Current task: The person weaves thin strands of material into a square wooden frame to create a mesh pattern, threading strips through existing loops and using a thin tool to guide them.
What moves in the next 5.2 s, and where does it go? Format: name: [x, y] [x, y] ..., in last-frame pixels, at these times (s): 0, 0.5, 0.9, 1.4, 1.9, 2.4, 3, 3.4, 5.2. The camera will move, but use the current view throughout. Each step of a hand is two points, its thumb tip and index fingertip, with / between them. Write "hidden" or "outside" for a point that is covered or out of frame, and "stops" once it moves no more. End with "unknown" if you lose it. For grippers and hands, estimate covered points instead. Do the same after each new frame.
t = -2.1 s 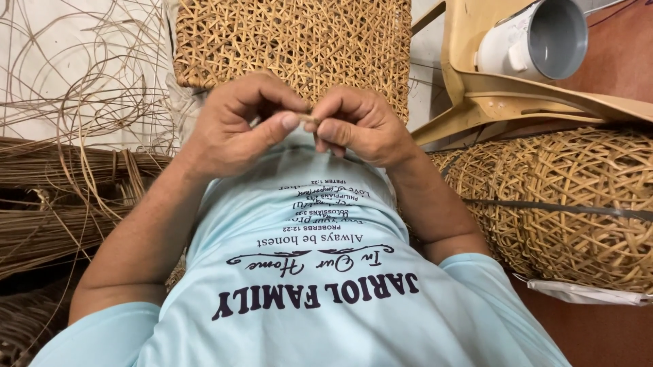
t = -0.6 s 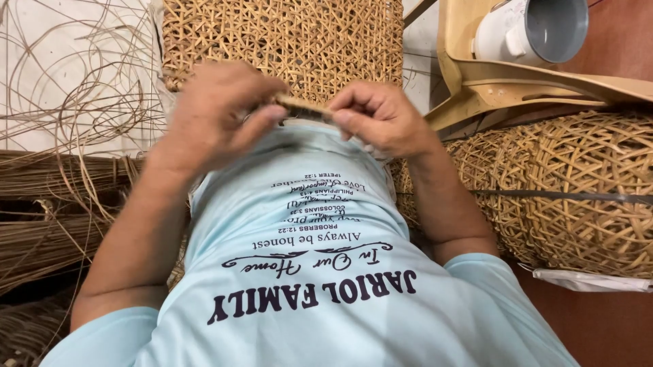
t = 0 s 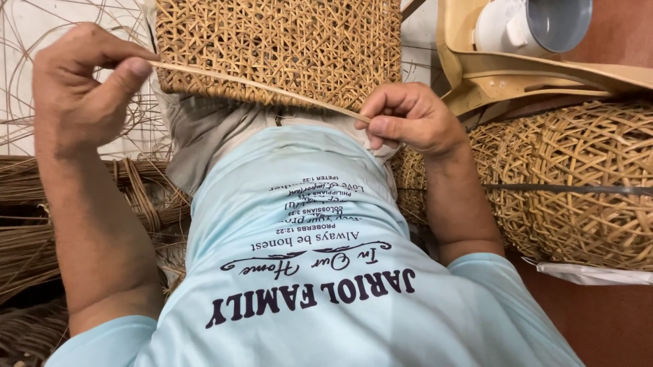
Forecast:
thin tan rattan strip: [260, 87] [277, 85] [289, 83] [275, 77] outside hidden hidden hidden hidden
left hand: [147, 60]/[152, 61] [226, 98]/[223, 79] [198, 100]/[201, 100] [166, 121]/[199, 113] [126, 57]/[133, 67] [157, 52]/[150, 83] [327, 117]/[316, 122] [330, 111]/[322, 109] outside
right hand: [373, 127]/[360, 127] [367, 113]/[353, 74] [399, 80]/[381, 80] [367, 57]/[359, 52] outside [301, 47]/[298, 49] [327, 117]/[347, 118] [332, 108]/[355, 118] [154, 9]/[138, 20]

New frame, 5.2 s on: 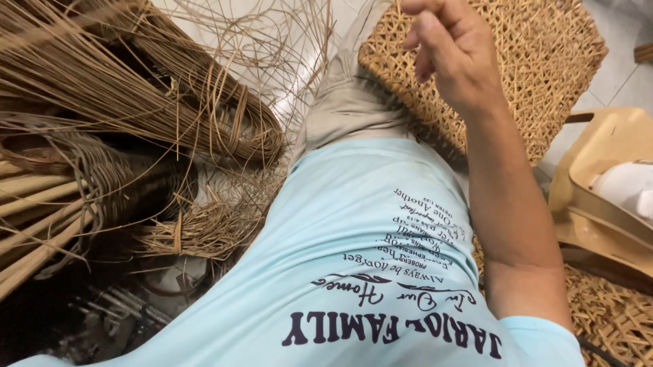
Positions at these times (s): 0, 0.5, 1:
right hand: [427, 16]/[405, 15] [448, 105]/[437, 101] [466, 140]/[462, 133]

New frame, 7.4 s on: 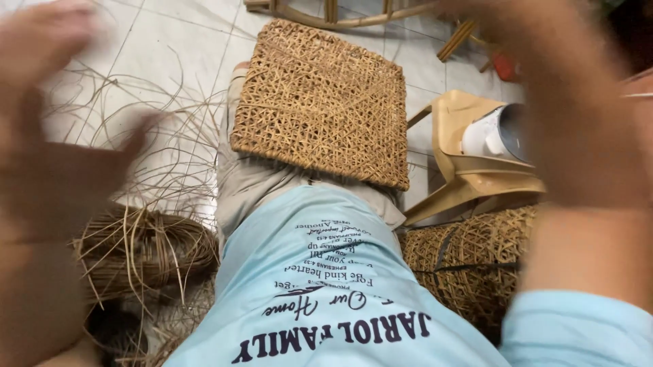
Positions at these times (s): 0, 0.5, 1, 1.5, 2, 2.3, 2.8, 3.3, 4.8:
long thin rattan strip: hidden [368, 39] [317, 92] [264, 88] [329, 145] [341, 157] [334, 168] [335, 165] [331, 156]
right hand: [281, 44]/[286, 30] [407, 66]/[398, 77] [369, 119]/[362, 122] [380, 134]/[376, 142] [355, 152]/[339, 159] [361, 166]/[344, 169] [340, 183]/[331, 161] [340, 173]/[341, 164] [336, 179]/[335, 172]

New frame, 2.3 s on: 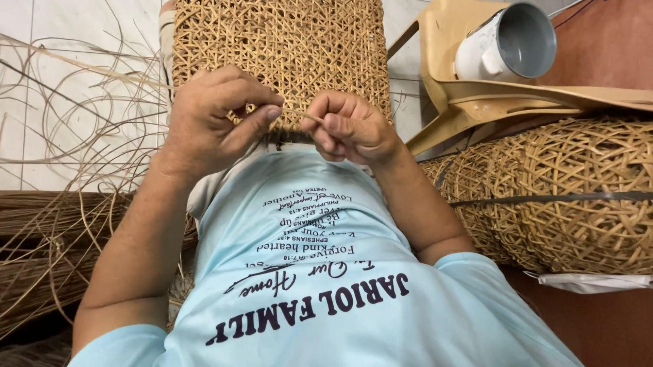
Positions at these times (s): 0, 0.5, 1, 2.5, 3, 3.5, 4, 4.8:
long thin rattan strip: [301, 113] [295, 129] [295, 124] [284, 117] [290, 132] [290, 142] [281, 123] [334, 78]
left hand: [278, 106]/[276, 104] [291, 129]/[295, 126] [287, 128]/[282, 111] [294, 131]/[282, 128] [300, 138]/[280, 134] [264, 113]/[270, 127] [233, 100]/[219, 110] [338, 70]/[315, 83]
right hand: [326, 122]/[308, 127] [306, 146]/[292, 118] [303, 134]/[303, 122] [296, 144]/[293, 136] [298, 155]/[291, 146] [307, 154]/[304, 147] [341, 143]/[335, 141] [340, 94]/[335, 101]

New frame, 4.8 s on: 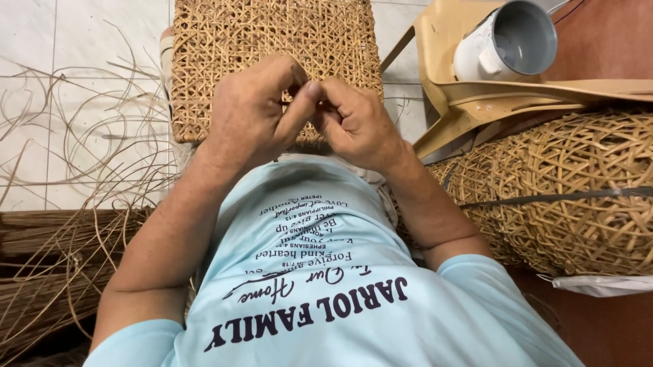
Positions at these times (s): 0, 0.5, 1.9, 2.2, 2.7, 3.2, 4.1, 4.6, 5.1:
long thin rattan strip: [314, 92] [273, 108] [241, 114] [239, 81] [258, 101] [251, 137] [279, 100] [253, 99] [257, 104]
left hand: [316, 84]/[296, 98] [214, 84]/[210, 96] [186, 114]/[183, 133] [205, 56]/[182, 81] [291, 108]/[279, 125] [241, 138]/[224, 159] [305, 101]/[295, 111] [276, 100]/[273, 112] [231, 79]/[220, 92]
right hand: [322, 106]/[317, 113] [337, 118]/[337, 126] [364, 101]/[365, 110] [315, 121]/[310, 84] [294, 115]/[300, 122] [319, 135]/[310, 134] [326, 119]/[317, 130] [311, 127]/[292, 132] [338, 133]/[321, 123]

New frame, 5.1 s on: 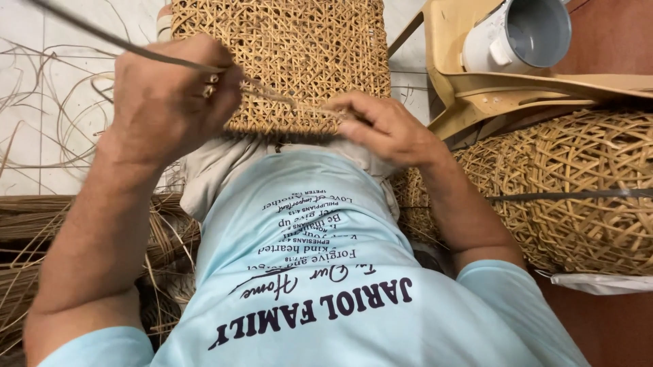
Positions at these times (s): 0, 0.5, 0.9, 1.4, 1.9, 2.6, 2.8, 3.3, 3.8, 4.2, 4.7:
long thin rattan strip: [260, 92] [271, 75] [254, 95] [260, 77] [255, 83] [306, 104] [307, 101] [263, 117] [274, 120] [297, 122] [285, 136]
left hand: [234, 64]/[222, 79] [302, 82]/[292, 93] [196, 58]/[209, 78] [298, 104]/[269, 38] [280, 89]/[283, 100] [298, 82]/[283, 37] [305, 90]/[287, 90] [156, 31]/[172, 51] [179, 30]/[206, 42] [215, 123]/[214, 130] [269, 133]/[261, 132]
right hand: [345, 125]/[326, 113] [309, 107]/[300, 100] [334, 119]/[326, 119] [316, 114]/[307, 120] [306, 129]/[286, 105] [320, 122]/[296, 119] [320, 123]/[291, 93] [336, 151]/[310, 142] [355, 143]/[334, 139] [397, 126]/[381, 124] [318, 146]/[304, 145]

